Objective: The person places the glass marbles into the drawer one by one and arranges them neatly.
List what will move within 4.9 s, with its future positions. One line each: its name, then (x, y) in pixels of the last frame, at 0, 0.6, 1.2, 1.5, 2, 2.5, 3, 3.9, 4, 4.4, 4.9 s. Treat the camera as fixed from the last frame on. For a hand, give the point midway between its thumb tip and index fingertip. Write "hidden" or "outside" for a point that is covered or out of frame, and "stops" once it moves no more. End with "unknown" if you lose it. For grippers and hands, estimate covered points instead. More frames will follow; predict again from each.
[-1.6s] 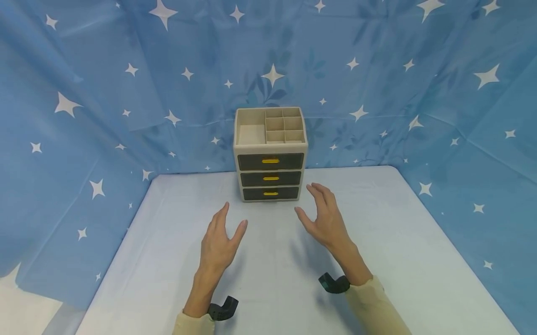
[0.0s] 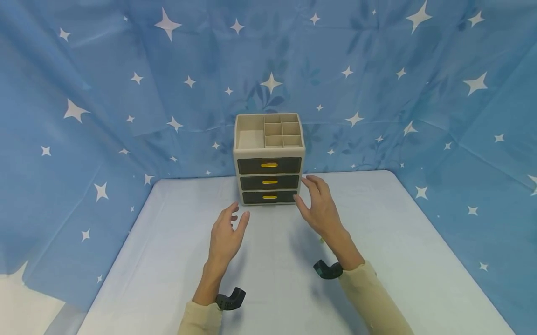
left hand: (246, 208) (247, 201) (248, 191) (251, 187) (256, 181) (260, 176) (265, 171) (269, 166) stops
right hand: (303, 188) (303, 180) (303, 167) (302, 163) (300, 157) (299, 151) stops

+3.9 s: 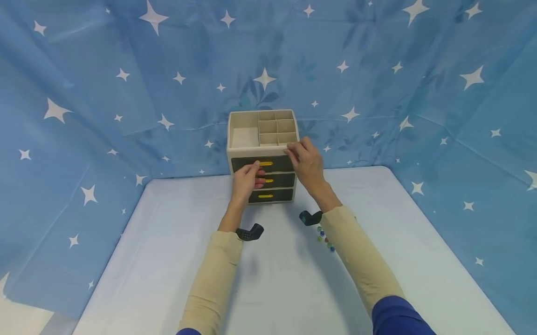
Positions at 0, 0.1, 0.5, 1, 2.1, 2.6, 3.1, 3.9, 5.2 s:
translucent dark drawer with yellow handle: (264, 164) (264, 164) (265, 163) (265, 163) (265, 168) (265, 170) (266, 173) stops
left hand: (263, 165) (264, 164) (265, 164) (266, 163) (266, 170) (266, 173) (267, 175) (266, 176) (265, 180)

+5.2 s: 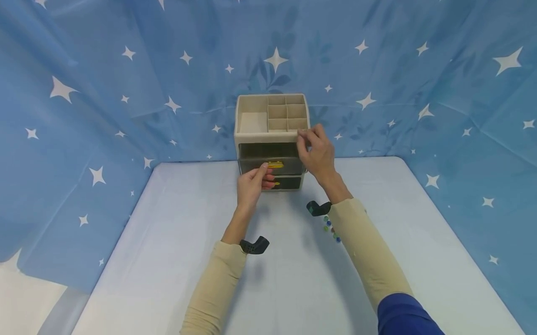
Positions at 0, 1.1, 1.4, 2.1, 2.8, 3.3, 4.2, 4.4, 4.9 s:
left hand: (274, 169) (235, 151) (231, 144) (238, 134) (244, 134) stops

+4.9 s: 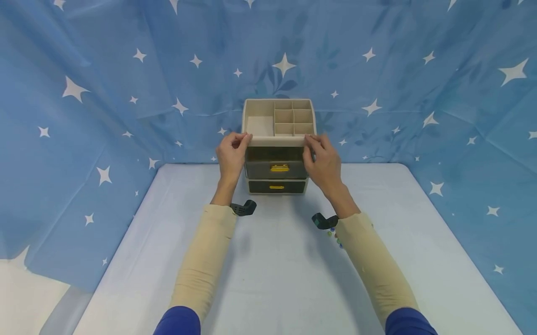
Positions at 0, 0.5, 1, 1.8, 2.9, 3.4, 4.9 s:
right hand: (310, 140) (313, 143) (313, 143) (319, 147) (334, 165) (335, 175) (339, 202)

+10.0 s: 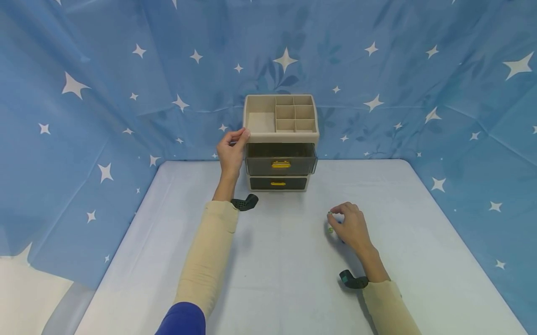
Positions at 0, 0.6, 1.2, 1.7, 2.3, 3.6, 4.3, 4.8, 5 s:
clear greenish glass marble: (329, 213) (327, 211) (327, 211) (327, 209) (326, 204) (320, 163) (313, 152) stops
right hand: (335, 215) (333, 213) (333, 212) (332, 210) (331, 205) (327, 164) (319, 153) stops

